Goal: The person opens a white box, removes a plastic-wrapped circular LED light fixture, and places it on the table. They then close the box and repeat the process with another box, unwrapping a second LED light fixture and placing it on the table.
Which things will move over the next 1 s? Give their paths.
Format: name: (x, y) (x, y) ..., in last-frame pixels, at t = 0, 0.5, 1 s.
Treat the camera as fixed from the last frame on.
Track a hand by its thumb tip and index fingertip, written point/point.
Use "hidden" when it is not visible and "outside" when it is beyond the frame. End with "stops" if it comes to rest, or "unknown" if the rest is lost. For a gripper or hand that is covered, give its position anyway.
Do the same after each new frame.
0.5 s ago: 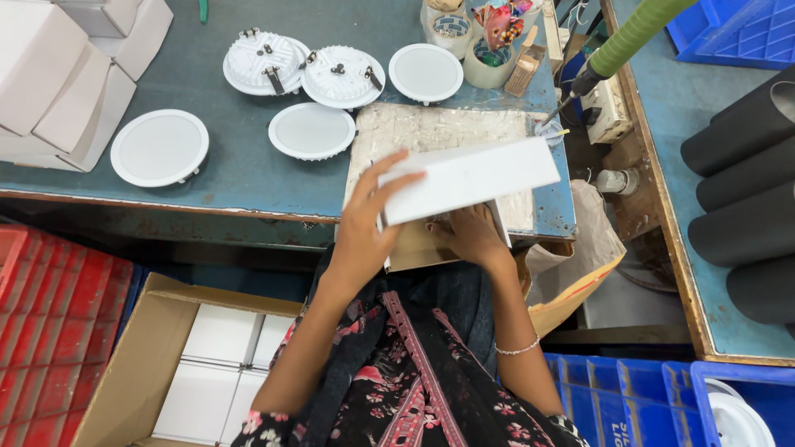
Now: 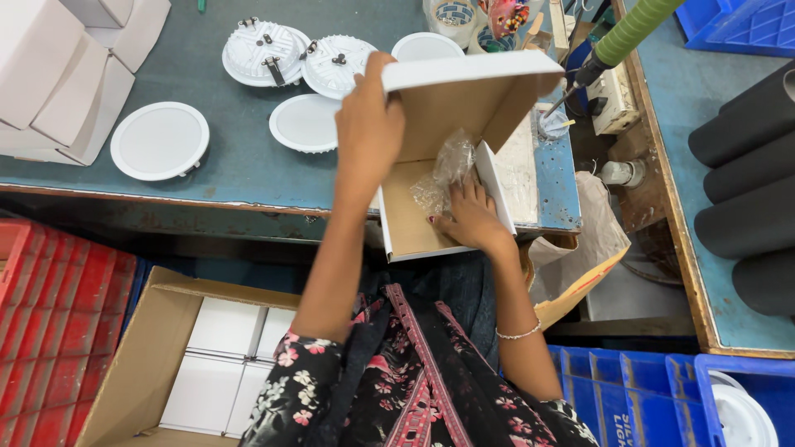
white cardboard box: (453, 161) (459, 186) (460, 185)
left hand: (389, 99)/(391, 61) (403, 208)/(398, 172) (413, 220)/(406, 186)
right hand: (434, 222)/(455, 180) (445, 210)/(444, 192) (492, 259)/(511, 234)

